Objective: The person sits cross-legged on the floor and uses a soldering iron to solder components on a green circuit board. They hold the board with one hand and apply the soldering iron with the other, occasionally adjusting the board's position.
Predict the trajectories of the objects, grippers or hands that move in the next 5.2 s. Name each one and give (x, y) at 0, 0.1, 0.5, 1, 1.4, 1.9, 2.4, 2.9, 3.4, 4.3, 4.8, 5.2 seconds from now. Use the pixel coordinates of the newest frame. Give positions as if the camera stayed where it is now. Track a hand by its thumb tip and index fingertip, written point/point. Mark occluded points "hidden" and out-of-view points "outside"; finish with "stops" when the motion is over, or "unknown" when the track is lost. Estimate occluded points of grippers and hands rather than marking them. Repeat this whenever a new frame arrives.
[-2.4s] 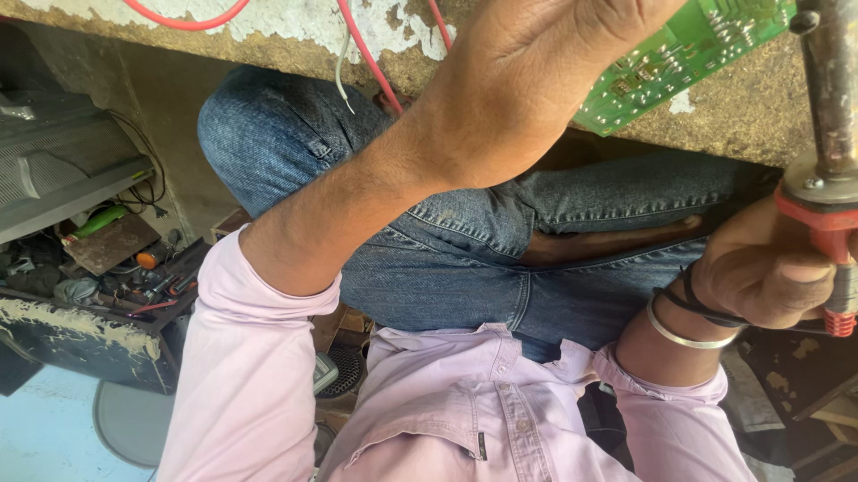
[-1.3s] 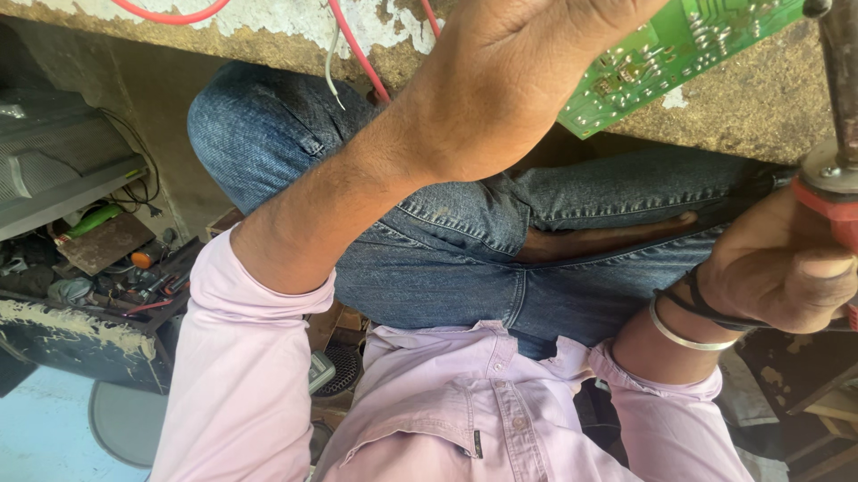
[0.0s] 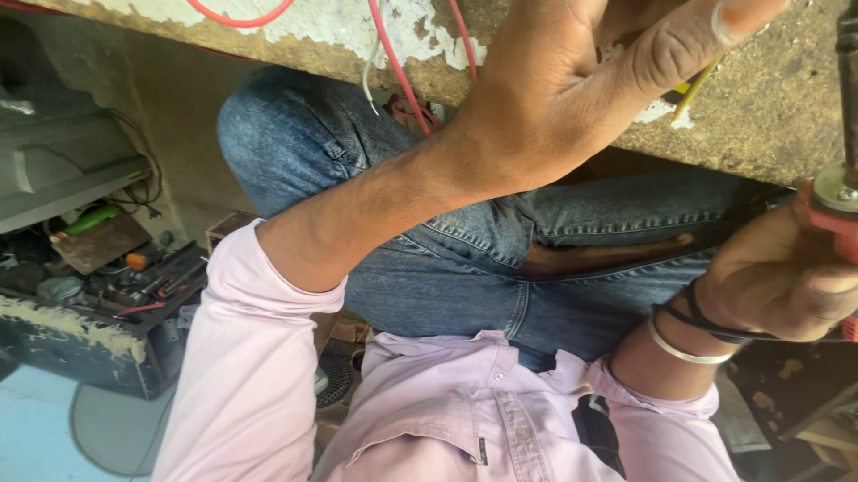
green circuit board: (700, 78) (710, 57) (711, 38) (708, 46) (703, 47) (703, 53) (706, 56) (706, 59) (703, 63) (686, 58) (689, 67) (688, 69)
red-handled soldering iron: (839, 204) (828, 204) (818, 205) (814, 209) (813, 209) (820, 211) (820, 210) (823, 209) (822, 211) (807, 217) stops
left hand: (700, 47)/(729, 22) (700, 14)/outside outside (675, 3)/(704, 1) (668, 1)/(693, 5) (674, 4)/(694, 14) (667, 17)/(685, 33) (668, 15)/(693, 34) (665, 22)/(694, 28) (649, 24)/(660, 41) (647, 29)/(669, 26) (642, 34)/(663, 29)
right hand: (828, 272)/(848, 221) (826, 275)/(849, 233) (811, 273)/(841, 227) (803, 270)/(830, 233) (810, 270)/(836, 233) (812, 273)/(834, 243) (810, 272)/(840, 243) (813, 276)/(843, 243) (815, 278)/(843, 242) (801, 279)/(828, 244) (802, 279)/(830, 251) (802, 274)/(834, 249)

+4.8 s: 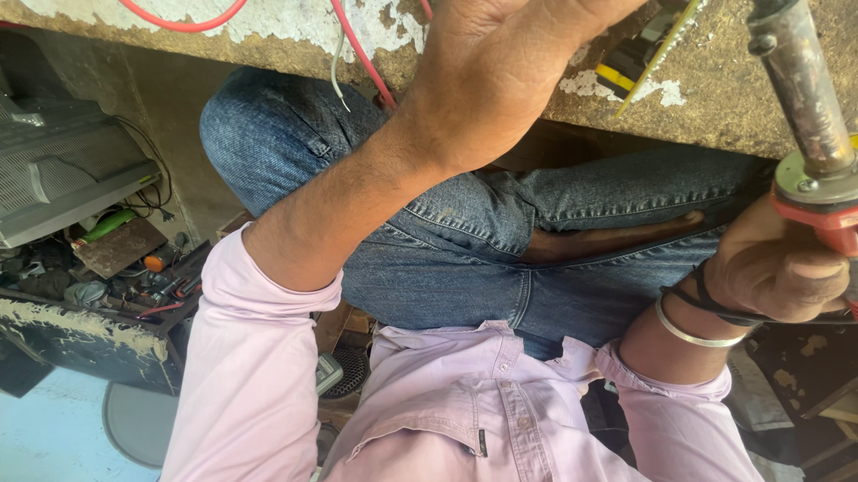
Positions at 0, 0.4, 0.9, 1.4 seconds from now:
green circuit board: (666, 43) (666, 45) (664, 47) (627, 47)
red-handled soldering iron: (822, 191) (820, 192) (819, 192) (854, 418)
left hand: (618, 5)/outside (615, 10)/(639, 3) (612, 5)/(628, 9) outside/(566, 26)
right hand: (813, 257)/(842, 226) (813, 252)/(846, 224) (809, 249)/(834, 222) (848, 336)/outside

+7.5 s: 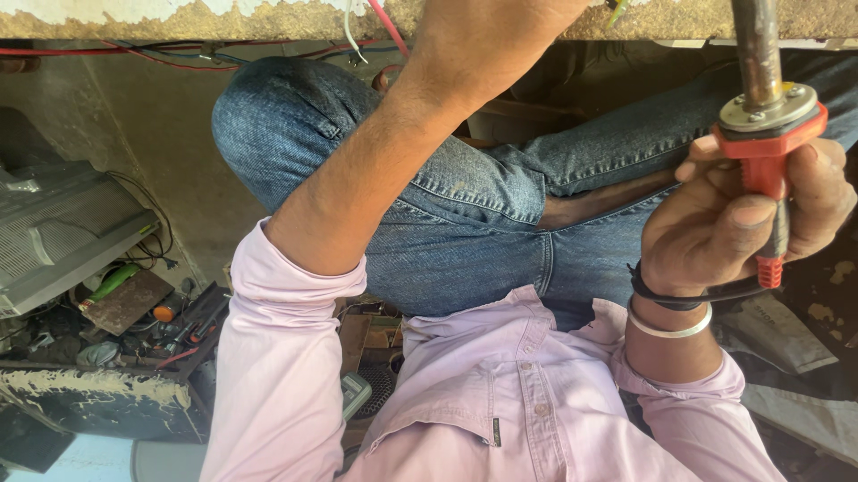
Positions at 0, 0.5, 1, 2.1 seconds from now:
red-handled soldering iron: (768, 127) (841, 256) outside hidden
right hand: (760, 222)/(810, 156) outside/(848, 110) (800, 2)/outside (820, 10)/outside

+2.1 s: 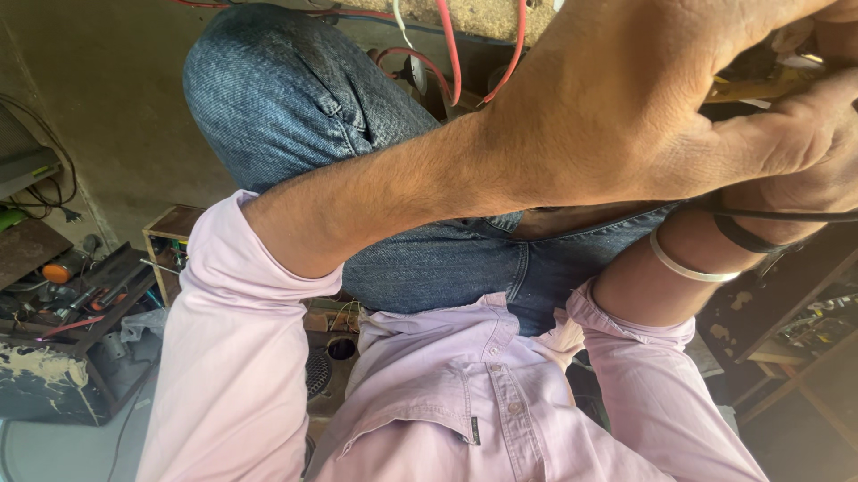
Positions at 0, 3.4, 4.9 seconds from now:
left hand: (774, 122)/outside outside (785, 92)/outside
right hand: (847, 78)/(841, 51) (812, 144)/outside (794, 67)/(844, 35)

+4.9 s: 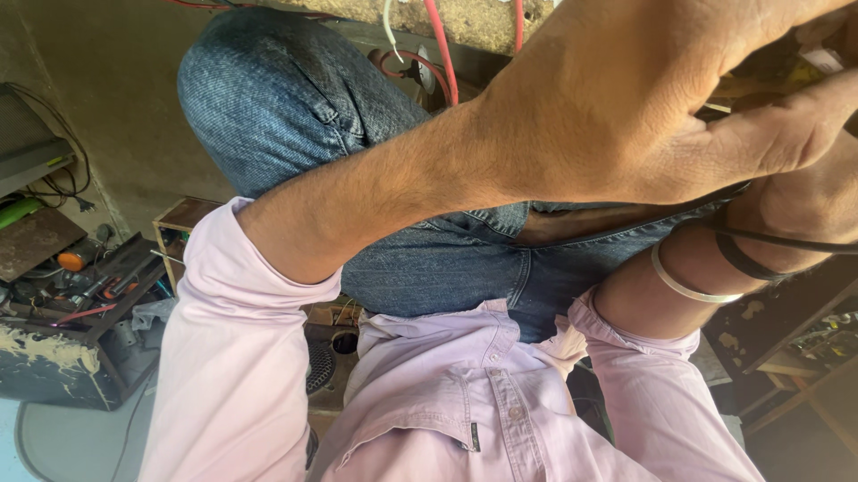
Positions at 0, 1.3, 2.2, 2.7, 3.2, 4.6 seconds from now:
red-handled soldering iron: hidden hidden hidden (841, 219) (823, 203) hidden
left hand: (778, 118)/(849, 2) (775, 113)/(816, 32) (771, 111)/(790, 52) (766, 93)/(779, 47) (698, 61)/(700, 29) unknown
right hand: (800, 79)/(853, 47) (814, 88)/(833, 71) (819, 91)/(822, 80) (819, 88)/(813, 79) (822, 96)/(809, 87) outside/(835, 144)

